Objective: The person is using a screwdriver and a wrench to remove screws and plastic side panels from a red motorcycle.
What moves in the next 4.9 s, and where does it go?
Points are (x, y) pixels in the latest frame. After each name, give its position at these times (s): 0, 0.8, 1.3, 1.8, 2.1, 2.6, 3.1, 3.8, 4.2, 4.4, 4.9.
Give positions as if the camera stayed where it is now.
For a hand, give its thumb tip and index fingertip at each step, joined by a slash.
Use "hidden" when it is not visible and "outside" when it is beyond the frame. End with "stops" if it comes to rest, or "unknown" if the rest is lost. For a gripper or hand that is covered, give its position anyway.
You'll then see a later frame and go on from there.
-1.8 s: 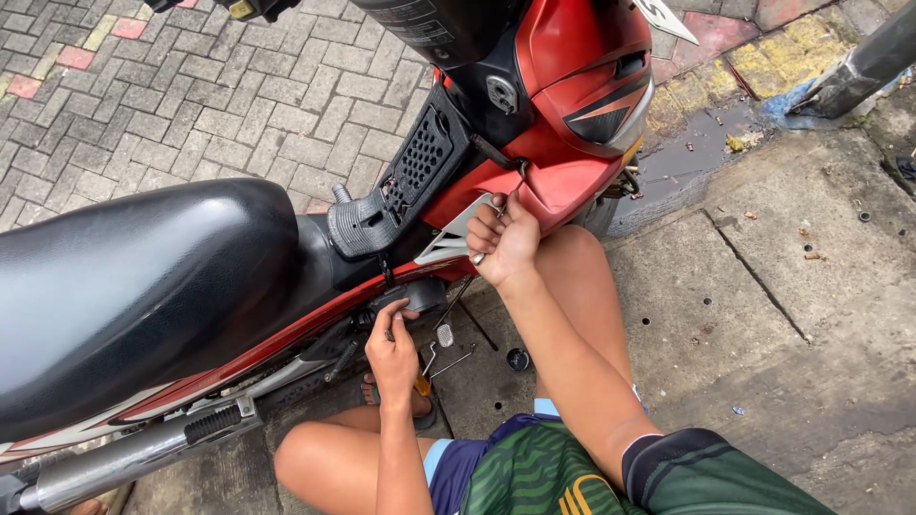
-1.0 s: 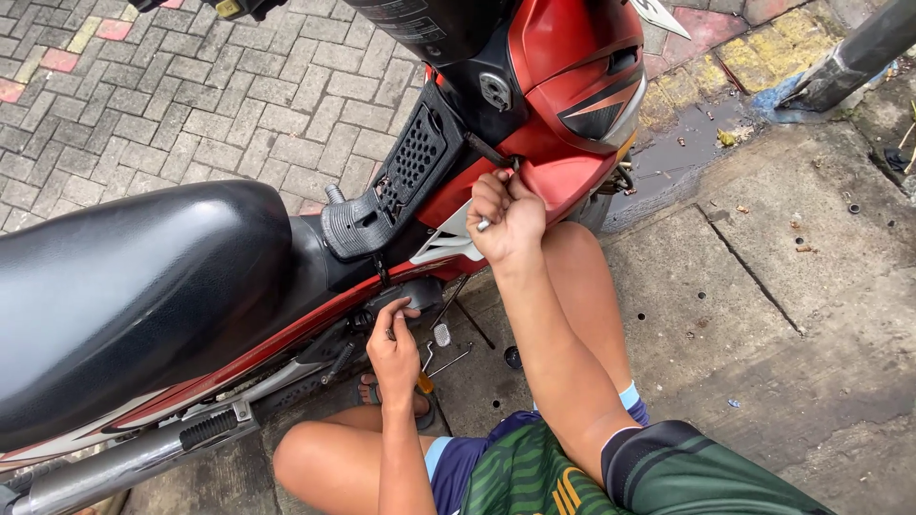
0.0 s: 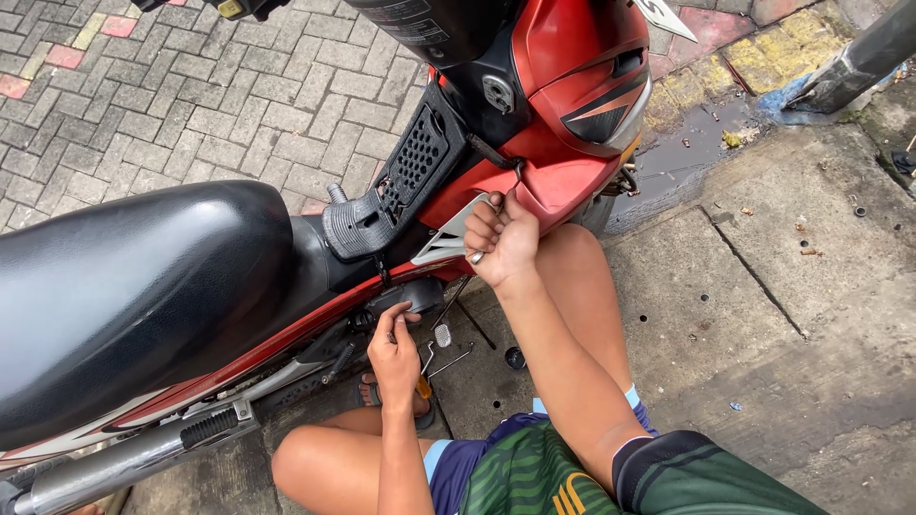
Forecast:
silver metal wrench: (498, 213) (495, 211) (509, 176) (484, 209) (507, 177) (486, 209) (510, 187) (494, 195) (485, 213) stops
orange-handled screwdriver: (419, 378) (428, 371) (432, 369) (435, 368) (423, 377) (431, 376) (433, 370) (419, 339) (417, 293) (365, 248) (395, 203)
left hand: (396, 321)/(412, 306) (407, 311)/(422, 296) (410, 307)/(427, 292) (413, 307)/(429, 293) (401, 315)/(417, 300) (408, 317)/(423, 302) (413, 311)/(428, 295) (395, 276)/(411, 260) (417, 214)/(432, 198) (457, 171)/(470, 152) (492, 163)/(484, 149)
right hand: (508, 190)/(495, 201) (507, 188)/(493, 200) (518, 156)/(526, 163) (497, 185)/(479, 202) (524, 161)/(526, 166) (501, 185)/(485, 203) (521, 164)/(525, 168) (511, 172)/(502, 177) (498, 187)/(483, 207) (492, 192)/(477, 214) (496, 187)/(479, 206)

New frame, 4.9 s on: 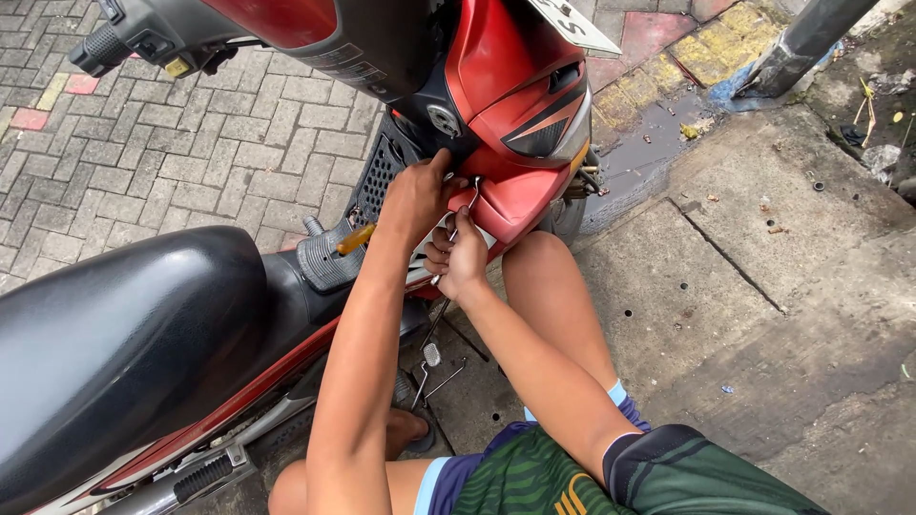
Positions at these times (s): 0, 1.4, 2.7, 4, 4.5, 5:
silver metal wrench: (457, 230) (469, 211) (459, 227) (462, 228) (465, 219) (464, 229)
orange-handled screwdriver: (368, 232) (411, 167) stops
left hand: (458, 184)/(449, 172) (442, 170)/(445, 161) stops
right hand: (465, 205)/(450, 225) (477, 192)/(480, 199) (472, 207)/(453, 230) (475, 206)/(463, 227) (480, 195)/(473, 203) (478, 202)/(463, 224)

